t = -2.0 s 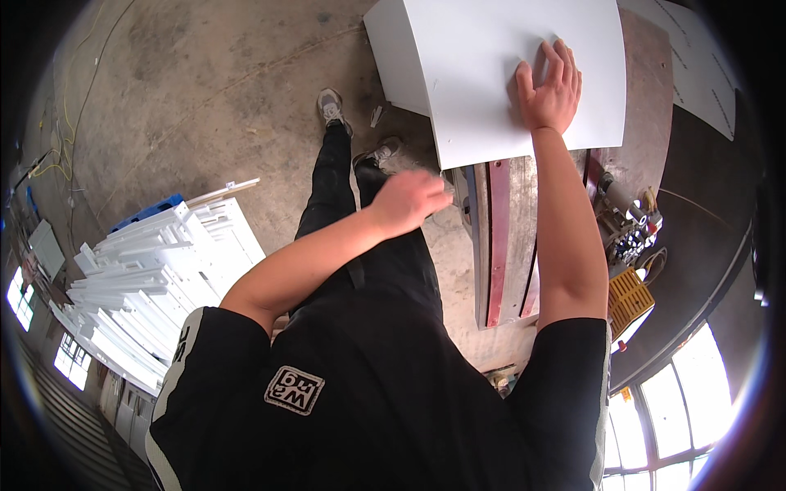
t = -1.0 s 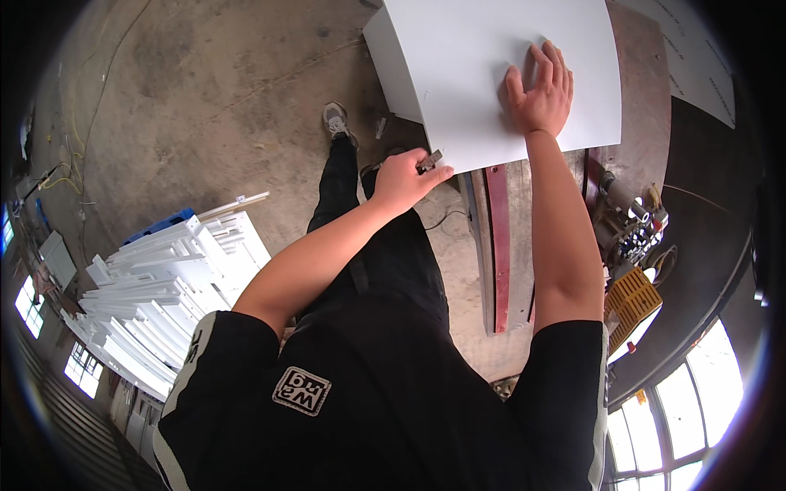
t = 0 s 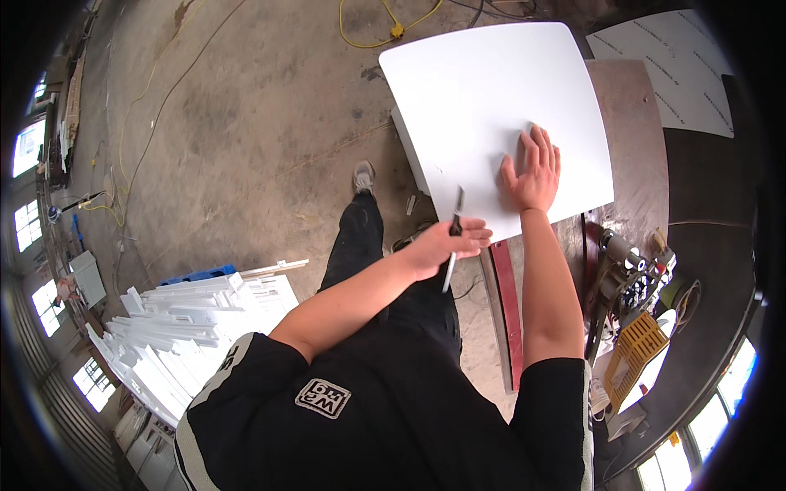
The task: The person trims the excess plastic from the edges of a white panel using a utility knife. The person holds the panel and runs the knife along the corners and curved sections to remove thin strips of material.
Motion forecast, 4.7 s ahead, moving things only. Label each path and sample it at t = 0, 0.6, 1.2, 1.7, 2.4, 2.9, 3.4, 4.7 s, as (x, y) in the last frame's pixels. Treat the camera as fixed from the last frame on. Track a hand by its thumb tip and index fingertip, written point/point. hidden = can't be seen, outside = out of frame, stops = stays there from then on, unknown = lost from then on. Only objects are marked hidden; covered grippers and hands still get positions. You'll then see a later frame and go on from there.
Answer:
black utility knife: (454, 234) (346, 45) (369, 50) (389, 55) (357, 67) (454, 38) (342, 71) (369, 76)
left hand: (474, 233)/(479, 218) (362, 29)/(371, 25) (387, 35)/(398, 35) (411, 70)/(400, 74) (374, 73)/(370, 77) (455, 43)/(466, 44) (346, 86)/(356, 91) (380, 80)/(373, 70)
right hand: (510, 156)/(524, 133) (521, 177)/(534, 151) (526, 171)/(551, 171) stops

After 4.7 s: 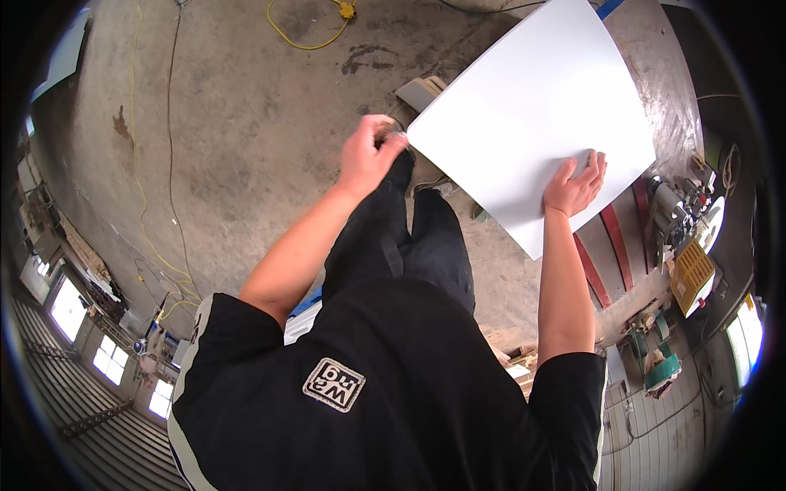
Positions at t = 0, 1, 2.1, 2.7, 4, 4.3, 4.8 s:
white panel: (538, 122) (550, 124) (600, 278) (559, 164) (548, 137) (547, 145) (544, 144)
black utility knife: (388, 135) (382, 153) hidden (392, 167) (385, 154) (392, 150) (392, 154)
left hand: (403, 137)/(387, 124) (416, 134)/(408, 130) (488, 208)/(477, 202) (417, 141)/(415, 136) (387, 159)/(387, 170) (403, 151)/(393, 165) (401, 162)/(383, 169)
right hand: (571, 159)/(593, 150) (560, 152)/(582, 145) (617, 341)/(619, 325) (584, 228)/(585, 220) (535, 183)/(596, 147) (537, 185)/(597, 150) unknown

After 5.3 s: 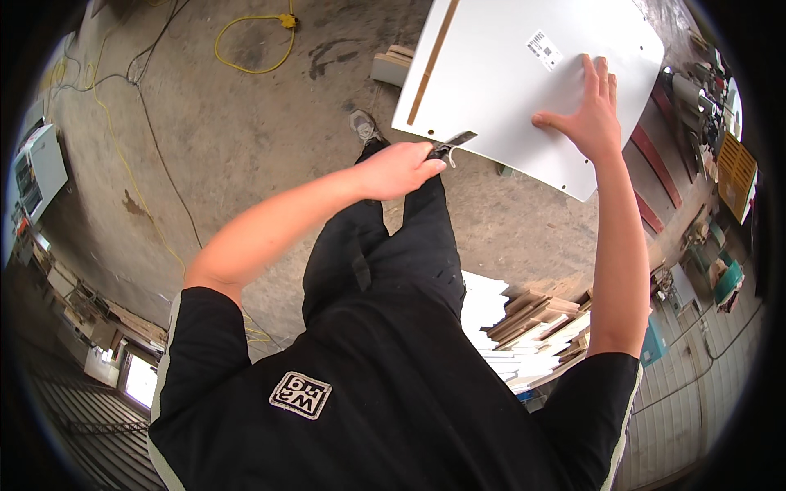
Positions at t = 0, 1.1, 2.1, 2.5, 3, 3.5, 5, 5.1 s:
white panel: (526, 69) (521, 87) (521, 86) (524, 86) (524, 91) (529, 94) stops
black utility knife: (436, 155) (442, 156) (467, 160) (483, 165) (538, 199) (512, 181) (555, 202) (560, 205)
left hand: (443, 164)/(426, 171) (451, 162)/(434, 175) (475, 169)/(455, 177) (492, 176)/(471, 181) (543, 207)/(522, 208) (525, 187)/(512, 195) (564, 208)/(549, 212) (569, 209)/(558, 213)
right hand: (537, 116)/(587, 55) (568, 140)/(605, 73) (570, 138)/(607, 74) (569, 137)/(607, 74) (567, 137)/(604, 73) (563, 135)/(600, 72) stops

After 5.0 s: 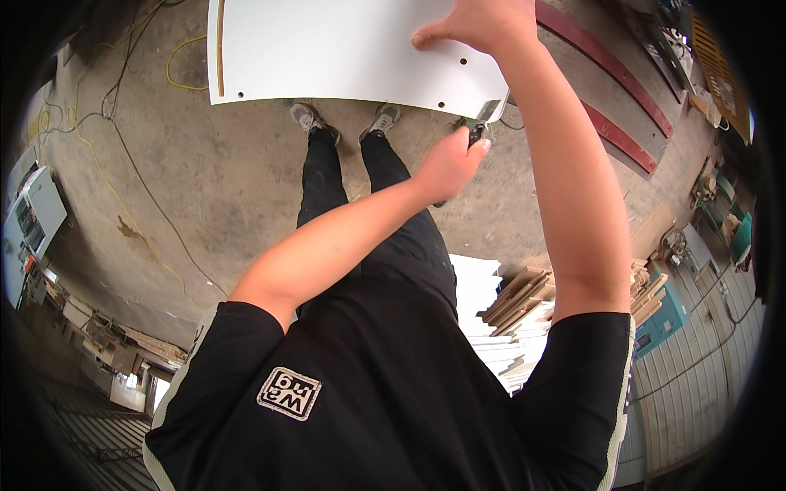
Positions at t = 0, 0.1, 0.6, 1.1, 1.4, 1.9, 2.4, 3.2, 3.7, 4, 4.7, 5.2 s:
white panel: (365, 15) (363, 14) (357, 4) outside outside outside outside (352, 0) (351, 15) stops
black utility knife: (473, 140) (483, 143) (377, 154) (235, 105) (198, 41) (195, 110) (216, 124) (409, 176) (334, 143) (316, 111) (343, 114) (420, 138)
left hand: (487, 144)/(471, 155) (496, 146)/(485, 155) (402, 150)/(396, 154) (255, 91)/(250, 86) (216, 37)/(216, 27) (203, 108)/(205, 116) (224, 129)/(219, 139) (406, 186)/(395, 179) (342, 158)/(336, 164) (326, 115)/(320, 133) (356, 121)/(341, 138) (430, 144)/(409, 154)
right hand: (425, 42)/outside (422, 42)/outside (405, 41)/outside (342, 81)/(365, 15) (353, 69)/outside (390, 48)/outside (391, 49)/outside (368, 44)/outside (404, 40)/outside (458, 53)/outside unknown

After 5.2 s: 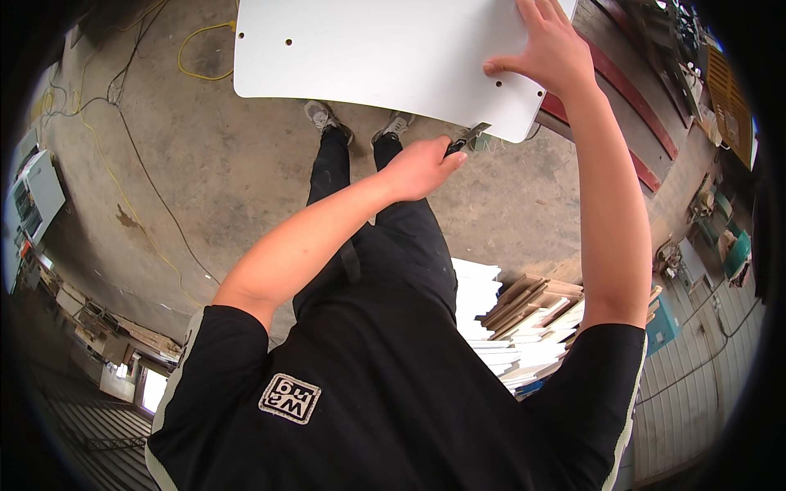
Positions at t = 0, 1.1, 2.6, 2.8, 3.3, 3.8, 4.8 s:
black utility knife: (453, 149) (459, 155) (370, 103) (373, 103) (390, 108) (387, 105) (384, 105)
left hand: (463, 156)/(440, 163) (461, 161)/(452, 169) (377, 101)/(363, 124) (383, 101)/(366, 123) (394, 104)/(376, 126) stops
right hand: (493, 70)/outside (486, 69)/outside (471, 67)/outside unknown

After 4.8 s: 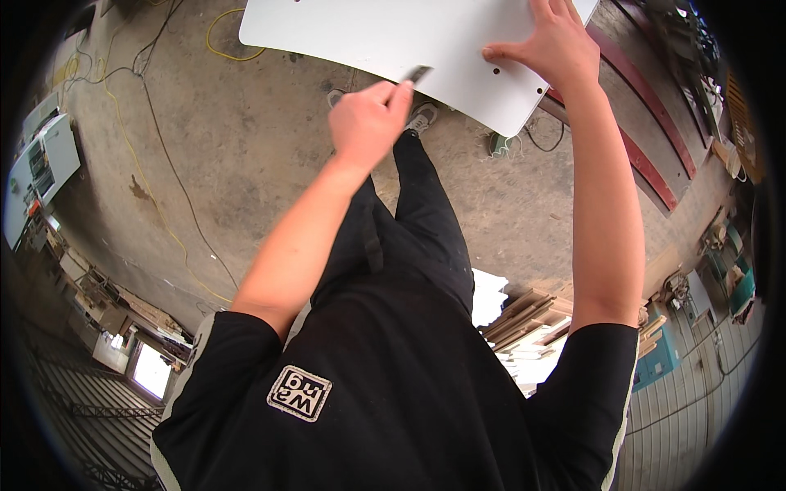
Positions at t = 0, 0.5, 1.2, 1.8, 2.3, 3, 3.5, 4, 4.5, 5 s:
white panel: (416, 12) (431, 2) outside outside outside (436, 5) (431, 7) (431, 10) (422, 17) (420, 16)
black utility knife: (403, 87) (369, 132) (397, 146) (437, 130) (328, 121) (302, 101) (316, 107) (359, 109) (443, 125) (545, 172)
left hand: (414, 87)/(396, 107) (383, 125)/(388, 126) (406, 150)/(402, 160) (447, 135)/(446, 134) (338, 128)/(347, 114) (308, 108)/(310, 113) (326, 115)/(324, 119) (366, 120)/(366, 123) (453, 139)/(447, 137) (542, 178)/(529, 172)
right hand: (492, 57)/outside (455, 50)/outside (481, 34)/outside (475, 34)/outside (440, 65)/(494, 9) (488, 63)/outside (481, 62)/outside (475, 59)/outside (465, 59)/outside (462, 56)/outside

